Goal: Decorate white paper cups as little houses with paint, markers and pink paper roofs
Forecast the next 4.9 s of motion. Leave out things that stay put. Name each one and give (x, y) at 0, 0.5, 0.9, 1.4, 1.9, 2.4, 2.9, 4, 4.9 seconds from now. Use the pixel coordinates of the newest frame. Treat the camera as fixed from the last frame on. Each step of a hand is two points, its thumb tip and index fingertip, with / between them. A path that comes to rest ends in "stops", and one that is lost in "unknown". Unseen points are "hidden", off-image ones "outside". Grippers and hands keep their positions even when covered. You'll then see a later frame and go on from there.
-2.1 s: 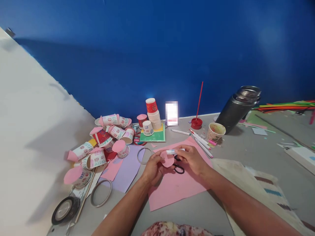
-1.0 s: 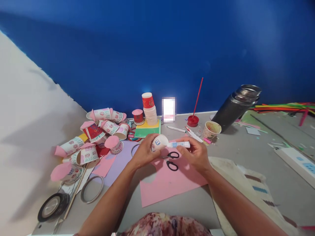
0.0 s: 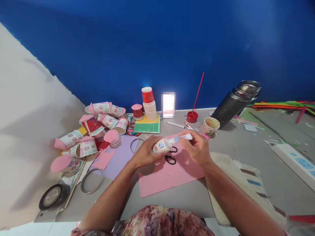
pink paper cone roof: (158, 149) (158, 149) (158, 149) (158, 149) (158, 149) (158, 149) (158, 149) (158, 149) (146, 131)
white paper cup with drawn windows and fence: (161, 147) (160, 146) (160, 147) (165, 156) (165, 161) (166, 164) (163, 152) (158, 135) (162, 140)
small white glue tube: (181, 138) (179, 146) (181, 143) (179, 142) (181, 149) (181, 147) (184, 142) (180, 130) (183, 130)
left hand: (162, 153)/(167, 141) (161, 154)/(166, 143) (162, 155)/(166, 146) (165, 165)/(172, 154) (165, 165)/(170, 159) (166, 171)/(172, 162) (165, 157)/(169, 148) (163, 139)/(161, 128) (147, 133)/(144, 134)
right hand: (178, 139)/(177, 140) (176, 147)/(175, 148) (178, 145)/(177, 146) (177, 143)/(175, 145) (179, 152)/(176, 153) (178, 150)/(176, 150) (182, 140)/(182, 144) (184, 134)/(182, 129) (184, 129)/(183, 128)

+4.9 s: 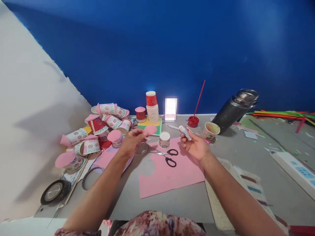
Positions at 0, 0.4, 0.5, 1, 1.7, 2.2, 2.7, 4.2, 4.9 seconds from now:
pink paper cone roof: (150, 130) (163, 133) (163, 133) (165, 135) stops
small white glue tube: (185, 132) (185, 135) (185, 136) (180, 133) (178, 133) (177, 133) (176, 135) stops
left hand: (150, 134)/(147, 134) (161, 132)/(159, 133) (161, 132)/(158, 133) (164, 134)/(158, 136) (164, 132)/(157, 136) (162, 134)/(160, 130) (164, 137)/(163, 132) (165, 141)/(167, 131) (164, 137)/(166, 131)
right hand: (186, 132)/(184, 131) (179, 138)/(178, 134) (177, 137)/(177, 135) (171, 135)/(171, 133) (170, 133)/(168, 132) (170, 133)/(168, 133) (168, 136)/(166, 132) (167, 138)/(165, 132) (167, 138)/(165, 132)

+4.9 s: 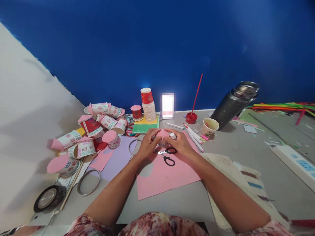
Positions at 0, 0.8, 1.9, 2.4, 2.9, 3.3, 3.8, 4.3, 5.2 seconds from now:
small white glue tube: (173, 136) (176, 133) (176, 132) (178, 135) (178, 135) (177, 135) (175, 136) (176, 138) (180, 134)
left hand: (161, 136)/(163, 130) (160, 133)/(160, 131) (162, 129)/(157, 137) (163, 134)/(159, 135) (162, 135)/(158, 135) (164, 137)/(158, 136) (166, 139)/(159, 132) (161, 138)/(163, 132) (161, 131)/(162, 132)
right hand: (164, 137)/(162, 130) (167, 132)/(167, 132) (165, 130)/(170, 134) (168, 135)/(169, 135) (168, 137)/(167, 136) (166, 139)/(167, 135) (164, 139)/(167, 132) (166, 139)/(165, 131) (169, 132)/(170, 130)

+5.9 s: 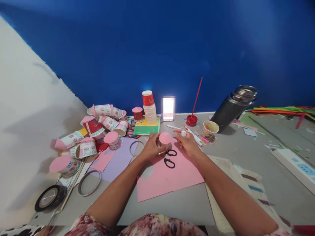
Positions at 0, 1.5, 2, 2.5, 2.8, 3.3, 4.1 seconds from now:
pink paper cone roof: (165, 138) (132, 99) (133, 101) stops
white paper cup with drawn windows and fence: (165, 146) (134, 106) stops
small white glue tube: (184, 134) (182, 136) (182, 136) (180, 139) (175, 143) (172, 151) (176, 146)
black-handled scissors: (167, 157) (167, 157) (167, 157) (167, 157) (167, 157) (165, 157) (169, 147)
left hand: (169, 147)/(165, 136) (136, 105)/(131, 102) (138, 111)/(130, 104) (157, 182)/(159, 176) (159, 194)/(163, 184) (154, 180)/(157, 174) (141, 159)/(143, 161)
right hand: (174, 132)/(174, 132) (171, 137)/(172, 136) (172, 137)/(172, 136) (170, 140)/(170, 141) (168, 145)/(168, 146) (168, 156)/(172, 156) (173, 148)/(178, 150)

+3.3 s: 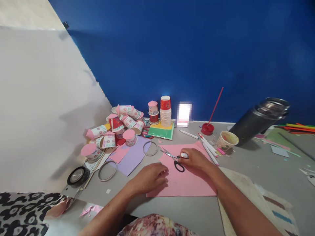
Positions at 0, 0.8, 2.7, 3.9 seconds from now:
small white glue tube: (184, 155) (188, 151) (189, 153) (190, 138)
black-handled scissors: (176, 160) (180, 150) (184, 151) (185, 147)
thin metal ring: (150, 149) (154, 150) (169, 163) (169, 163)
plain white paper cup: hidden hidden (100, 112) (168, 151)
left hand: (165, 178)/(168, 174) (153, 157)/(154, 159) (95, 113)/(94, 115) (166, 147)/(168, 144)
right hand: (179, 159)/(183, 160) (186, 153)/(190, 155) (187, 152)/(190, 156) (186, 139)/(187, 139)

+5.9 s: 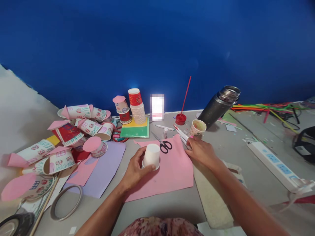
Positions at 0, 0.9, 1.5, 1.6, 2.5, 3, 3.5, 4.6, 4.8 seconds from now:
plain white paper cup: (152, 157) (145, 150) (141, 151) (141, 153) (144, 153) stops
white marker with blue end: (184, 140) (184, 137) (165, 152) (167, 151) (165, 161) stops
left hand: (156, 165)/(153, 149) (142, 154)/(147, 146) (135, 147)/(145, 147) (136, 147)/(145, 146) (141, 149)/(145, 150) stops
right hand: (189, 150)/(189, 148) (189, 145)/(187, 139) (173, 151)/(165, 147) (175, 147)/(167, 147) (160, 163)/(159, 161) stops

